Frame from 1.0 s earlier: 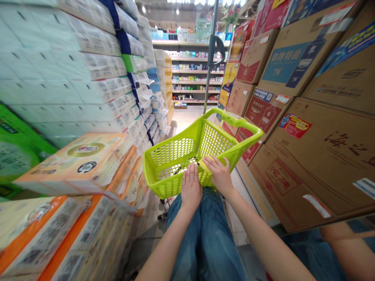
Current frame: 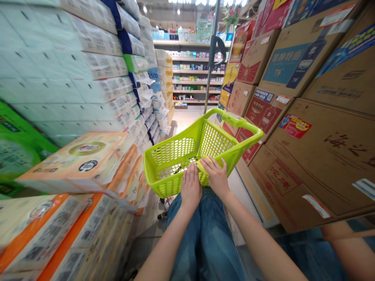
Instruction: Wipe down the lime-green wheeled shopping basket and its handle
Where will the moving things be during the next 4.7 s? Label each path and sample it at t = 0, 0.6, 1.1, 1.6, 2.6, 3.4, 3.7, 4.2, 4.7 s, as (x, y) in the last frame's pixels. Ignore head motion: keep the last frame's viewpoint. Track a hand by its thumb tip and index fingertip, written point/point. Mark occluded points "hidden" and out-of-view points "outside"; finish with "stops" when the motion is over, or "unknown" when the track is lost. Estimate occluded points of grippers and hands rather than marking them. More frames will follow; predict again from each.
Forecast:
yellow sponge with dark scouring side: (203, 165) (219, 159) (204, 166) (225, 153) (221, 155) (234, 148) (206, 163) (219, 158) (206, 165)
right hand: (211, 172)/(200, 161) (223, 167)/(215, 151) (211, 172)/(201, 160) (228, 163)/(220, 148) (224, 163)/(216, 150) (238, 156)/(231, 143) (211, 172)/(203, 158) (225, 165)/(216, 153) (212, 173)/(204, 159)

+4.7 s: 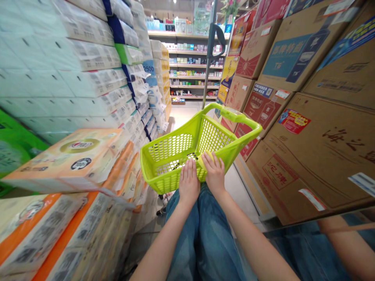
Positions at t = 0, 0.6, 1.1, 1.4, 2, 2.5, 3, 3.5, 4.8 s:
yellow sponge with dark scouring side: (204, 161) (231, 146) (200, 163) (212, 157) (200, 164) (226, 148) (201, 162) (224, 149) (204, 161)
right hand: (210, 169)/(202, 155) (236, 155)/(229, 141) (203, 170)/(196, 157) (219, 163)/(210, 151) (203, 170)/(197, 157) (230, 155)/(222, 143) (205, 170)/(197, 156) (228, 159)/(220, 144) (214, 168)/(203, 155)

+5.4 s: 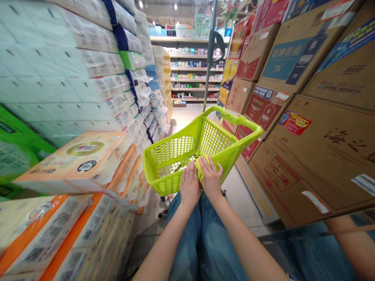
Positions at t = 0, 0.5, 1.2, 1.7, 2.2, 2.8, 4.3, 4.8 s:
yellow sponge with dark scouring side: (202, 165) (228, 149) (219, 156) (201, 164) (228, 149) (214, 158) (228, 149) (222, 154)
left hand: (197, 180)/(196, 163) (197, 181)/(196, 162) (197, 181)/(196, 162) (197, 180)/(196, 163) (197, 181)/(196, 162) (197, 181)/(196, 162) (191, 178)/(193, 161) (218, 171)/(214, 152)
right hand: (208, 173)/(199, 159) (233, 158)/(224, 144) (226, 163)/(216, 151) (206, 172)/(199, 158) (233, 159)/(225, 144) (223, 164)/(212, 152) (233, 156)/(225, 146) (227, 162)/(218, 150)

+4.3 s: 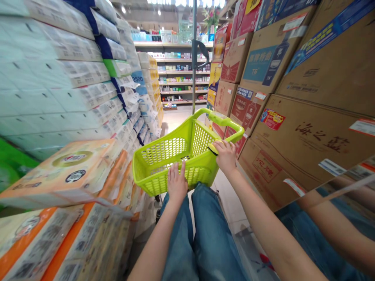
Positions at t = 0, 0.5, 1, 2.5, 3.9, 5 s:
yellow sponge with dark scouring side: (215, 148) (209, 152) (230, 145) (214, 151) (219, 149) (217, 149)
left hand: (183, 178)/(184, 161) (207, 168)/(203, 151) (210, 168)/(211, 149) stops
right hand: (220, 153)/(212, 144) (215, 159)/(206, 149) (232, 153)/(226, 139) (221, 158)/(212, 146) (227, 156)/(217, 144) (222, 158)/(214, 145)

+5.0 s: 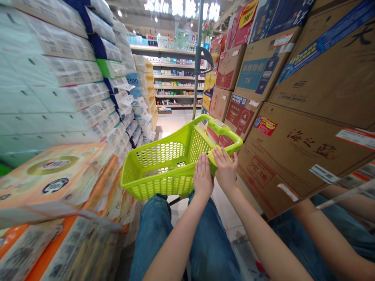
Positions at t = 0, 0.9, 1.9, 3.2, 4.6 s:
yellow sponge with dark scouring side: (215, 155) (231, 147) (210, 159) (215, 159) (231, 154)
left hand: (208, 173)/(207, 156) (204, 173)/(206, 155) (205, 173)/(205, 156) (203, 176)/(207, 157) (207, 172)/(217, 164)
right hand: (220, 164)/(212, 151) (236, 157)/(228, 143) (216, 165)/(207, 153) (222, 167)/(214, 153) (231, 164)/(238, 149)

